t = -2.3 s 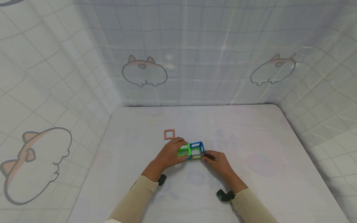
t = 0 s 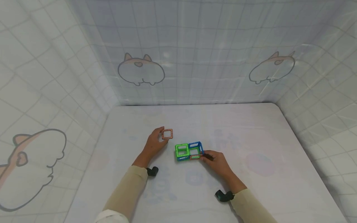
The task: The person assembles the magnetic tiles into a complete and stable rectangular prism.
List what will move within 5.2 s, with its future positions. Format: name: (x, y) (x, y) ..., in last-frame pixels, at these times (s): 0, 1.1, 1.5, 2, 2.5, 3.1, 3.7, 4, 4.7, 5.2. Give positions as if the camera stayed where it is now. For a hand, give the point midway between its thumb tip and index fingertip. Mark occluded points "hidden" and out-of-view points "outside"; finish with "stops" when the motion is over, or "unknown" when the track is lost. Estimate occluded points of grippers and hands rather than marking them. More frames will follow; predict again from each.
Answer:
orange square magnetic tile: (167, 134) (168, 135) (169, 136) (170, 136) (173, 135) (181, 138) (186, 140) (188, 141) (191, 144) (193, 146)
left hand: (161, 134) (162, 135) (163, 137) (164, 137) (167, 136) (176, 139) (181, 142) (183, 143) (186, 146) (188, 148)

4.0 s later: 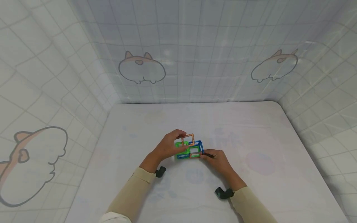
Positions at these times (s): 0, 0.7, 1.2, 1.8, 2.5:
orange square magnetic tile: (188, 140) (191, 143) (193, 145) (194, 146) (196, 147)
left hand: (183, 142) (186, 144) (188, 146) (190, 147) (191, 148)

